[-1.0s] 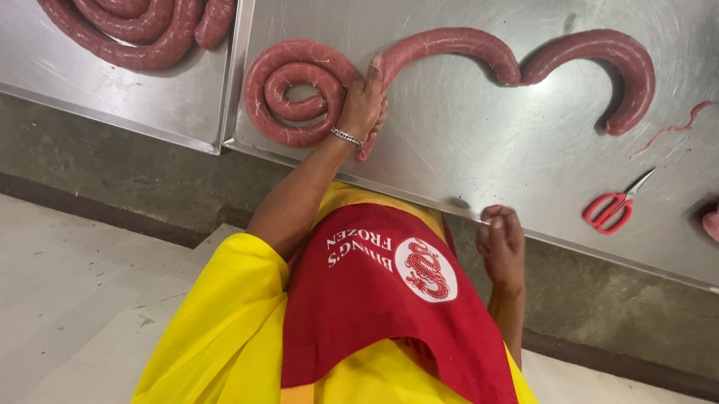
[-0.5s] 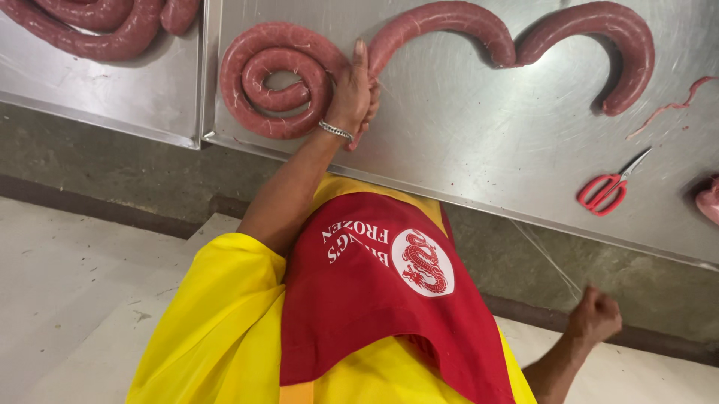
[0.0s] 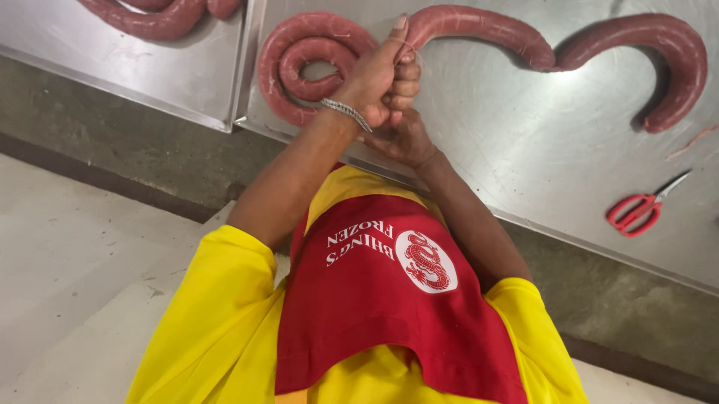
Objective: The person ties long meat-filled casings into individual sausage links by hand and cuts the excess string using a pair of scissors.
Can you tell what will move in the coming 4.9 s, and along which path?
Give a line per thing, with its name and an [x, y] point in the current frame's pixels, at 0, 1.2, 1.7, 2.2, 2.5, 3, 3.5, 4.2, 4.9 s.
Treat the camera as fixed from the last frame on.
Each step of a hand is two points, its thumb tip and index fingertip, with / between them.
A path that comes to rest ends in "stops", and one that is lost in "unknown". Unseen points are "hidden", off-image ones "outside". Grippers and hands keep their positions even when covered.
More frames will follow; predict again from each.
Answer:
two-link sausage: [555, 62] [548, 48] [545, 47] [556, 49] [565, 68] [570, 57] [573, 56] [586, 57] [571, 73]
long coiled sausage: [315, 70] [315, 65] [316, 66] [320, 65] [327, 72] [328, 65] [332, 62] [333, 58] [331, 70]
thin white string: hidden [441, 131] [389, 79] [501, 220] [475, 223] hidden hidden [569, 275] hidden
left hand: [399, 16]/[400, 59] [374, 15]/[374, 64] [380, 40]/[373, 80] [400, 98]/[389, 120] [403, 112]/[394, 119] [417, 119]/[420, 128] [420, 124]/[422, 136] [416, 112]/[416, 125] [424, 129]/[425, 146]
right hand: [360, 138]/[370, 100] [354, 117]/[366, 115] [406, 112]/[420, 85] [585, 274]/[573, 271] [518, 296]/[517, 296] [615, 215]/[643, 197] [440, 140]/[435, 102] [611, 332]/[602, 329] [626, 96]/[673, 64]

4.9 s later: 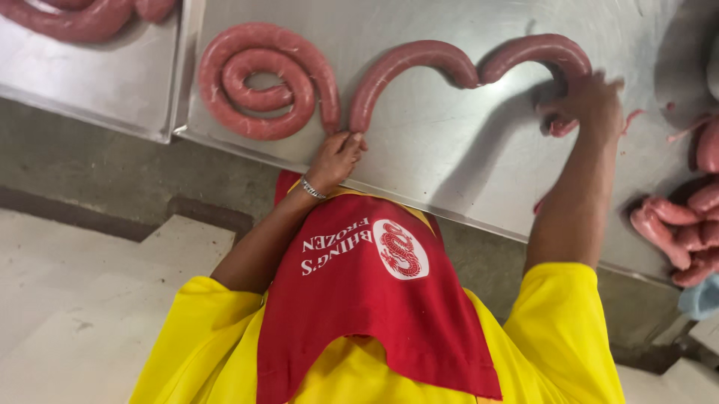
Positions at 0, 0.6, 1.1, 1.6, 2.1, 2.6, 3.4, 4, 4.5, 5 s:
red-handled scissors: [565, 191] [565, 191] [565, 191] [565, 191] [565, 191] [565, 191] [378, 163] [488, 167] [540, 194] [540, 194]
two-link sausage: [480, 77] [474, 70] [472, 73] [481, 83] [462, 68] [470, 78] [484, 75] [485, 72] [485, 102] [659, 254]
long coiled sausage: [263, 82] [243, 95] [248, 84] [266, 81] [261, 88] [281, 87] [263, 82] [277, 87] [311, 103] [326, 95]
thin white string: hidden hidden [491, 258] [441, 216] [393, 176] [372, 172] hidden hidden hidden [440, 198]
left hand: [360, 135]/[362, 150] [367, 109]/[390, 133] [365, 128]/[370, 113] [369, 137]/[376, 122] [350, 120]/[349, 110] [358, 131]/[366, 137] [349, 127]/[361, 126] [350, 140]/[357, 146] [371, 155]/[377, 156] [390, 156]/[393, 155]
right hand: [534, 97]/[567, 68] [404, 234]/[377, 242] [610, 292]/[618, 287] [540, 236]/[539, 235] [481, 266]/[476, 281] [555, 210]/[566, 216] [382, 187]/[380, 184] [497, 184]/[512, 170] [489, 114]/[501, 102] [716, 248]/[712, 248]

